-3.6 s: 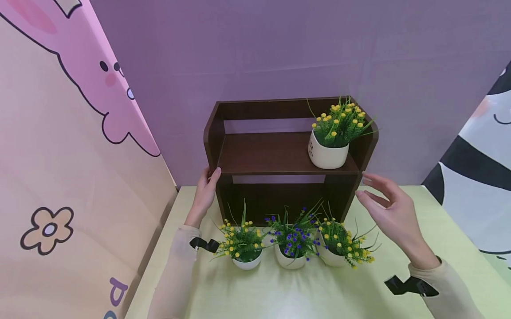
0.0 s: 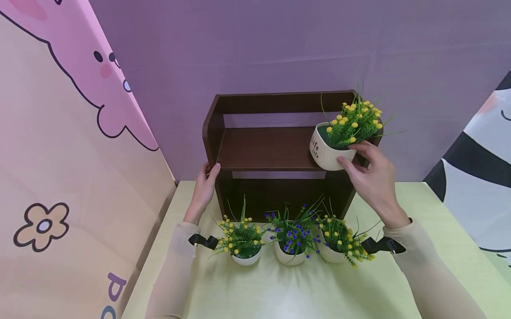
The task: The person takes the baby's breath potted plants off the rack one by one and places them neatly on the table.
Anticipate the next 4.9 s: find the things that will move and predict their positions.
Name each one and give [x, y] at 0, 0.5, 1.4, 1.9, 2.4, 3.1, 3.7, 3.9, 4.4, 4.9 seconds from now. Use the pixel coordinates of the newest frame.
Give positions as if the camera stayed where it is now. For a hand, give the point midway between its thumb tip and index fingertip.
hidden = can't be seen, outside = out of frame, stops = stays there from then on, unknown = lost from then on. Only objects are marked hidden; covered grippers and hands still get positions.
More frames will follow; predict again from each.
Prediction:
yellow flower plant in white "Life" pot: [338, 143] [343, 148] [356, 157] [365, 162] [378, 168] [398, 176] [411, 184] [413, 189] [406, 200] [400, 211]
right hand: [349, 154] [355, 160] [369, 172] [379, 180] [394, 183] [412, 191] [423, 202] [424, 207] [418, 217] [410, 226]

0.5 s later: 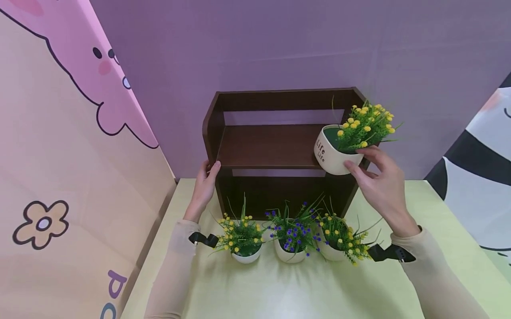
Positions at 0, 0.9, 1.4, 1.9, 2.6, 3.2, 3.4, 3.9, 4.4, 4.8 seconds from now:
yellow flower plant in white "Life" pot: [344, 146] [357, 155] [366, 161] [380, 166] [399, 175] [413, 183] [414, 187] [407, 199] [401, 210] [392, 219]
right hand: [356, 158] [371, 171] [380, 179] [395, 182] [414, 190] [424, 201] [425, 206] [419, 215] [411, 225] [404, 232]

